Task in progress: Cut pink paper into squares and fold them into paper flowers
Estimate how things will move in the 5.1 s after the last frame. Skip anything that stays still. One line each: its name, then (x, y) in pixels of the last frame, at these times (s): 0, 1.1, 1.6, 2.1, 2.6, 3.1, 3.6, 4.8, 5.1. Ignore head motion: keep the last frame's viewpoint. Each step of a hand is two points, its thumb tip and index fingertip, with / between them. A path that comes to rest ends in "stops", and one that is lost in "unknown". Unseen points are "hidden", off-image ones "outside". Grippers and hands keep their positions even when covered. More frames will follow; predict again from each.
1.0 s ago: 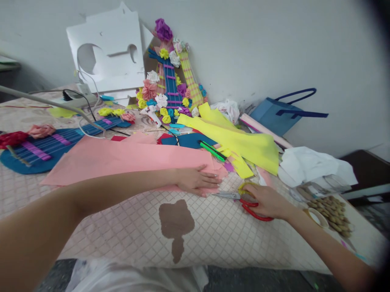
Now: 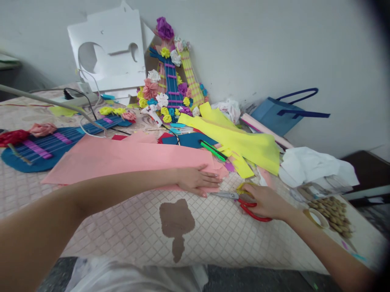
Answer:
red and yellow scissors: (240, 199) (239, 199) (238, 199) (237, 199) (234, 199) (234, 199) (233, 199) (228, 198) (229, 198)
left hand: (207, 198)/(223, 188) (204, 189)/(219, 182) (205, 188)/(220, 183) (204, 188)/(218, 183) (204, 188)/(218, 184) (205, 187)/(219, 184) (205, 187)/(218, 183) (198, 181)/(210, 179) (198, 181)/(210, 179)
right hand: (245, 203)/(243, 196) (244, 203)/(242, 196) (243, 203)/(239, 195) (242, 203)/(240, 196) (241, 203)/(236, 194) (240, 203)/(235, 194) (238, 204)/(235, 195) (234, 203)/(229, 193) (235, 203)/(232, 195)

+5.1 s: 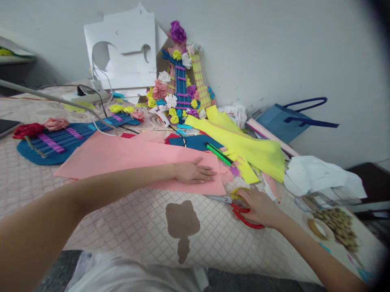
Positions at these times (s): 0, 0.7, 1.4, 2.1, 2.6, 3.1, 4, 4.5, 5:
red and yellow scissors: (234, 202) (231, 201) (232, 203) (228, 202) (223, 200) (224, 200) (218, 199) (218, 199) (214, 199)
right hand: (239, 207)/(237, 200) (238, 207)/(233, 198) (236, 208)/(233, 199) (234, 208)/(229, 198) (228, 207)/(226, 197) (229, 206)/(226, 197) (223, 206)/(221, 197) (222, 206)/(220, 196) (219, 207)/(218, 197)

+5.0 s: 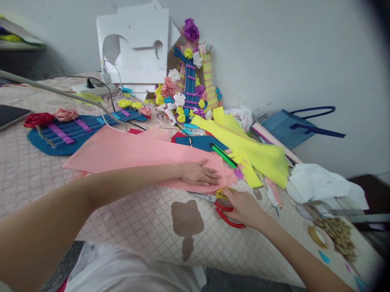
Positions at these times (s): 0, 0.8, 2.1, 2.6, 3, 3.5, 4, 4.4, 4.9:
large pink paper sheet: (150, 157) (151, 157) (159, 156) stops
left hand: (209, 186)/(221, 186) (209, 186)/(220, 185) (196, 182)/(209, 181) (192, 184)/(207, 183) (192, 184)/(206, 183) (192, 184)/(206, 183) (192, 183)/(206, 182) (186, 179)/(199, 177) (185, 179)/(199, 178)

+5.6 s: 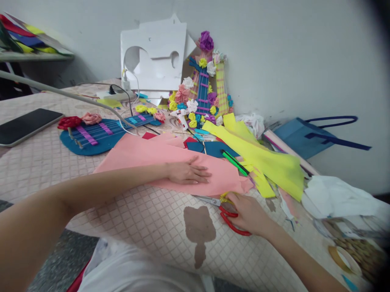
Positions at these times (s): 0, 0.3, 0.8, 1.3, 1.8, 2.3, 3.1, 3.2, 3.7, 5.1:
red and yellow scissors: (221, 205) (223, 206) (217, 203) (219, 204) (215, 203) (212, 201) (209, 201) (208, 201) (209, 202) (199, 200)
left hand: (197, 184)/(211, 184) (198, 184)/(211, 183) (189, 185)/(204, 184) (190, 185)/(205, 183) (190, 185)/(204, 184) (190, 185)/(204, 184) (181, 181)/(196, 179) (180, 182)/(195, 180) (180, 182)/(195, 180) (173, 180)/(188, 176)
right hand: (228, 212)/(225, 203) (231, 213)/(226, 203) (223, 211)/(221, 202) (226, 212)/(222, 202) (221, 211)/(219, 201) (217, 210)/(215, 199) (213, 211)/(213, 198) (211, 212)/(212, 198) (210, 214)/(212, 199) (203, 210)/(203, 196)

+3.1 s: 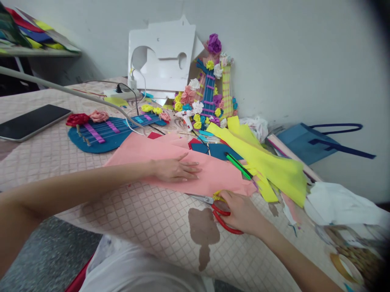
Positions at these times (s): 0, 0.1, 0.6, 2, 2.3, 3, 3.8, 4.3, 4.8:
red and yellow scissors: (213, 204) (212, 203) (213, 204) (203, 201) (204, 201) (199, 200) (194, 199) stops
left hand: (187, 183)/(201, 181) (185, 183)/(200, 181) (186, 183)/(200, 182) (178, 181)/(193, 178) (178, 181)/(193, 178) (171, 179)/(186, 176) stops
right hand: (217, 213)/(217, 200) (215, 214)/(216, 200) (214, 217)/(216, 201) (207, 212)/(207, 198) (209, 211)/(208, 199) (203, 211)/(204, 198) (197, 210)/(199, 196) stops

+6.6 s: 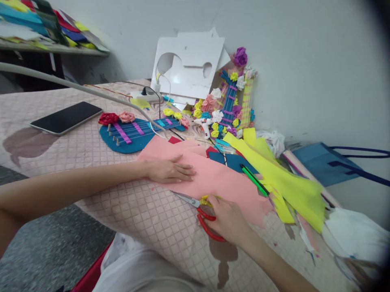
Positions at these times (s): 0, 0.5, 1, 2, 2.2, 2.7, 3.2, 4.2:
red and yellow scissors: (200, 206) (199, 204) (196, 203) (191, 202) (192, 202) (186, 199) (187, 199) (182, 196)
left hand: (181, 184)/(196, 183) (174, 177)/(188, 176) (173, 178)/(188, 177) (167, 174)/(182, 172) (167, 174)/(181, 171) (161, 172)/(176, 170) (160, 169)/(174, 167) (153, 166)/(168, 164)
right hand: (204, 217)/(208, 208) (203, 215)/(206, 206) (201, 214)/(203, 205) (198, 212)/(200, 205) (200, 211)/(200, 203) (192, 209)/(194, 200) (192, 209)/(194, 200) (187, 205)/(190, 196)

